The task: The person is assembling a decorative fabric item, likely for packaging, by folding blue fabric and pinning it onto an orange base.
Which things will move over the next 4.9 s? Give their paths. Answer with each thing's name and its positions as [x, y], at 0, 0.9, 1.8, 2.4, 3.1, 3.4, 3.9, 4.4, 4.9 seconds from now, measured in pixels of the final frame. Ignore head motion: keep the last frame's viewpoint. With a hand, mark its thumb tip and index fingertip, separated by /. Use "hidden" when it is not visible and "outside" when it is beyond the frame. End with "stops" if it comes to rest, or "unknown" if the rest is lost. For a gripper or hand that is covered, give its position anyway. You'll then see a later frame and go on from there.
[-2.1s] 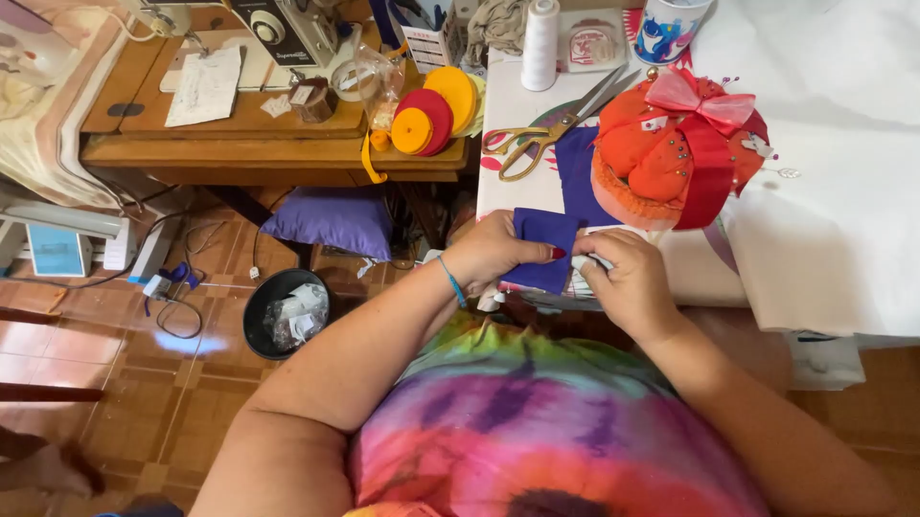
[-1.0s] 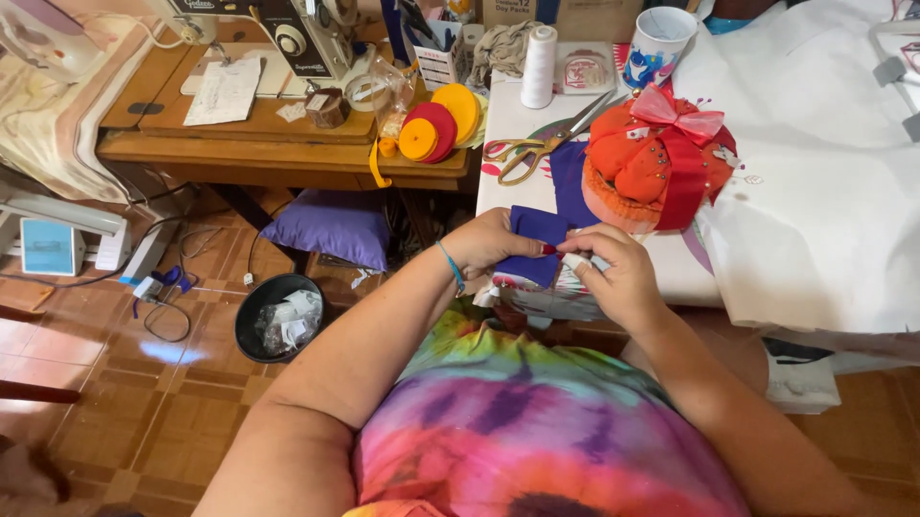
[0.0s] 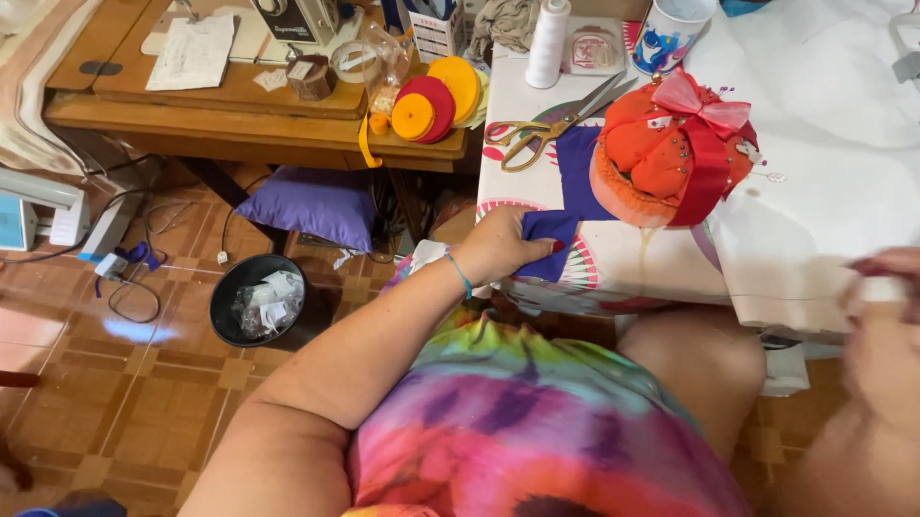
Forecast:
small folded blue fabric piece: [548, 244] [548, 260] [552, 265] [577, 272] [560, 264] [572, 267] [552, 262] [548, 260] [557, 251]
sewing needle with thread: hidden [574, 273] [578, 273] [579, 272] [579, 271] [578, 270] [577, 269] [574, 262] [585, 255]
left hand: [555, 244]/[555, 233] [558, 268]/[561, 244] [549, 266]/[550, 256] [558, 284]/[567, 278] [558, 270]/[558, 264] [566, 276]/[571, 272] [551, 262]/[550, 256] [559, 259]/[565, 253] [564, 251]/[566, 245]
right hand: [807, 294]/[826, 258] [586, 288]/[579, 265] [594, 290]/[580, 268] [595, 282]/[586, 270] [599, 280]/[588, 269] [593, 274]/[586, 267] [597, 277]/[584, 265] [588, 269]/[579, 261] [594, 263]/[588, 254]

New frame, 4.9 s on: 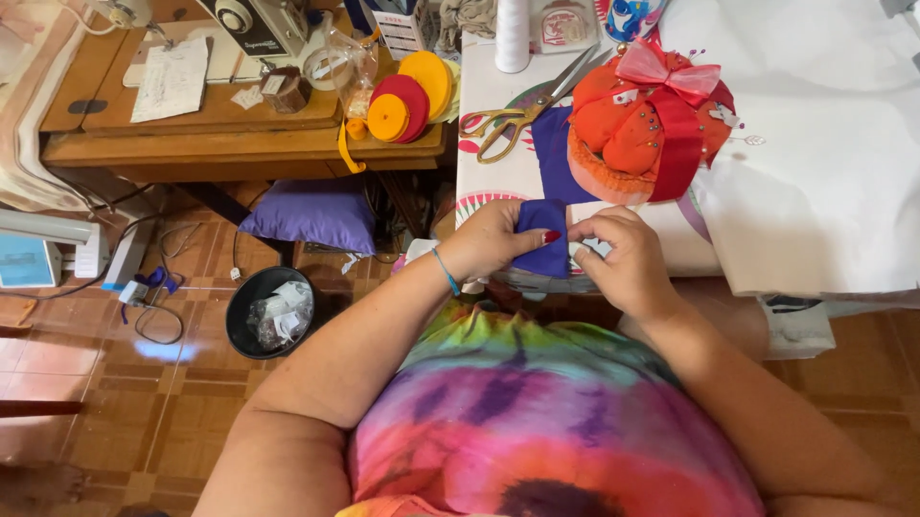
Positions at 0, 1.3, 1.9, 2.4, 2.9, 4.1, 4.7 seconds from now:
right hand: [580, 247]/[572, 239] [575, 255]/[567, 240] [571, 244]/[559, 235] [770, 229]/[770, 224] outside [580, 246]/[565, 234] [577, 245]/[562, 236]

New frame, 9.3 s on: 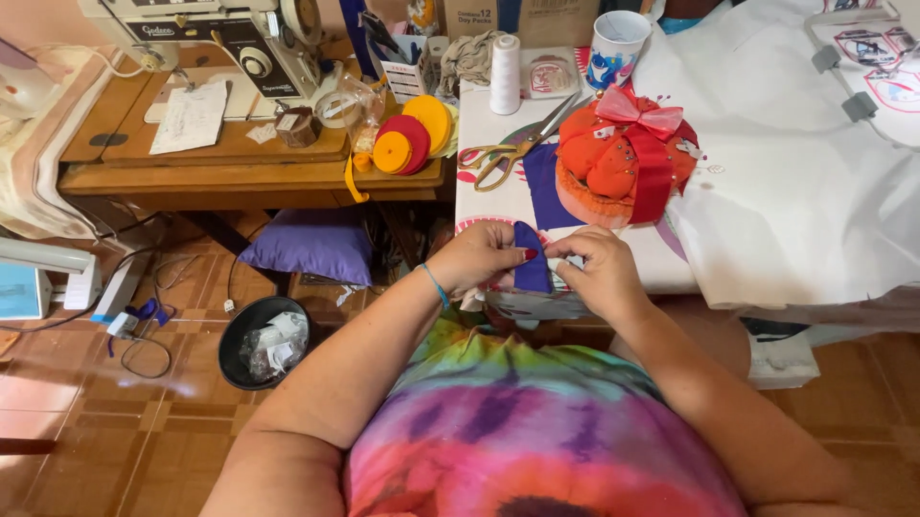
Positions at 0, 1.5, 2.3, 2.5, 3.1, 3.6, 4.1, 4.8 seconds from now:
small folded blue fabric piece: [530, 258] [538, 262] [535, 260] [534, 259] [534, 258] [501, 253] [514, 253] [508, 250]
sewing needle with thread: [545, 254] [555, 242] [559, 265] [560, 263] [564, 258] [567, 255] [526, 253] [513, 250]
left hand: [528, 257]/[529, 257] [532, 263]/[527, 266] [529, 263]/[526, 265] [535, 259]/[503, 258] [535, 258]/[508, 261] [490, 253]/[486, 253] [504, 253]/[503, 246] [500, 242]/[506, 231]
right hand: [557, 262]/[551, 252] [580, 247]/[562, 236] [583, 277]/[566, 268] [731, 305]/[713, 310] [698, 275]/[688, 265] [589, 263]/[577, 252] [544, 264]/[531, 246] [532, 259]/[516, 246]

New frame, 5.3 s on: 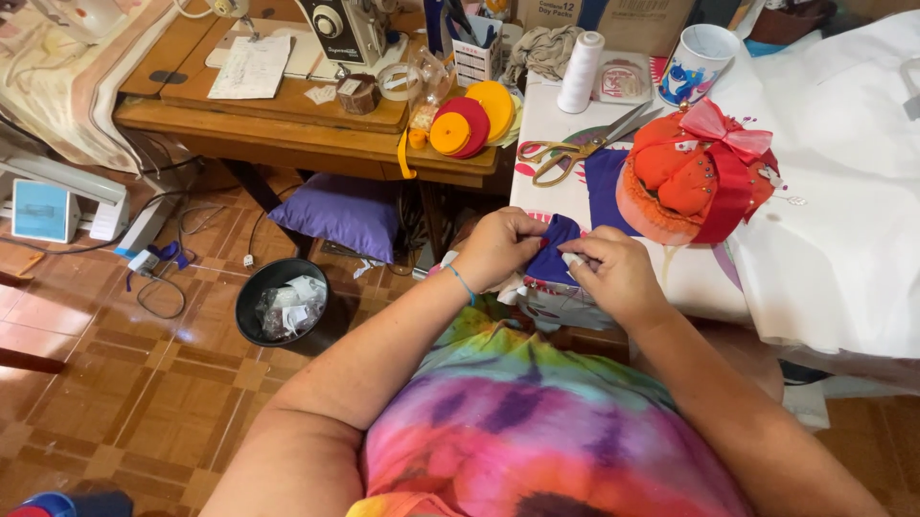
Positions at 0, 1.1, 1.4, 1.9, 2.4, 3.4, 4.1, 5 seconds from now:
small folded blue fabric piece: [555, 250] [563, 245] [566, 251] [568, 256] [575, 258] [578, 254] [584, 259] [574, 255]
sewing needle with thread: [556, 250] [565, 244] [567, 248] [570, 252] [581, 257] [584, 254] [583, 256] hidden
left hand: [542, 242]/[552, 229] [549, 244]/[552, 242] [548, 245]/[556, 245] [554, 246]/[560, 252] [565, 253]/[568, 257] [569, 252]/[578, 253] [572, 258]/[573, 258] [566, 256]/[568, 255]
right hand: [574, 263]/[564, 248] [582, 256]/[573, 241] [584, 259]/[574, 245] [580, 261]/[576, 250] [587, 267]/[584, 257] [591, 266]/[588, 254] [596, 267]/[589, 251] [587, 258]/[575, 244]

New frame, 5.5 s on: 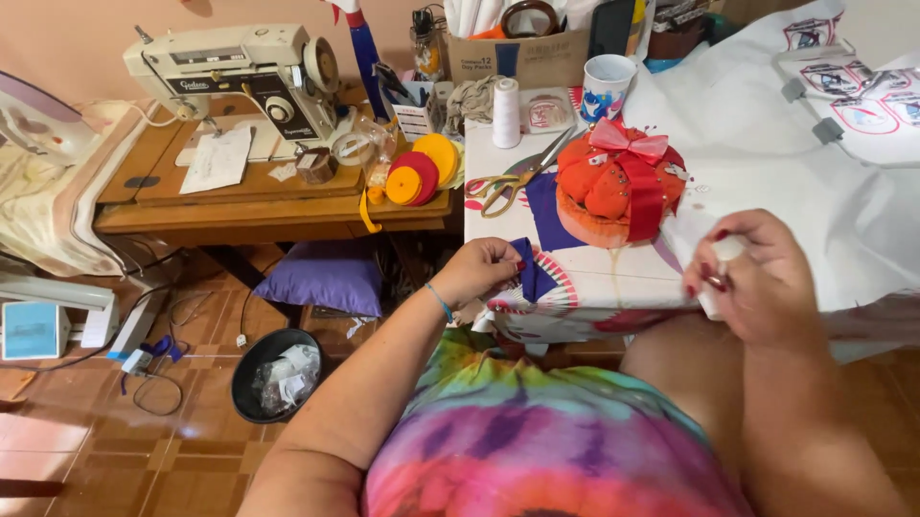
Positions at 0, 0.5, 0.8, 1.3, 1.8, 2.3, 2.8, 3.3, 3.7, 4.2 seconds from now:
small folded blue fabric piece: [530, 270] [532, 281] [546, 336] [563, 323] [548, 329] [542, 331] [534, 320] [541, 326] stops
left hand: [519, 266]/[518, 273] [517, 272]/[518, 275] [532, 316]/[537, 313] [568, 372]/[575, 310] [553, 311]/[558, 300] [541, 316]/[548, 302] [526, 304]/[531, 294] [539, 310]/[542, 299] [542, 319]/[553, 305] [545, 327]/[558, 314]
right hand: [718, 266]/[722, 236] [749, 353]/[738, 360] [636, 346]/[627, 328] [576, 328]/[576, 326] [571, 337]/[561, 322] [596, 345]/[579, 316] [596, 340]/[567, 314] [588, 341]/[582, 330] [577, 340]/[571, 328] [578, 338]/[570, 322]

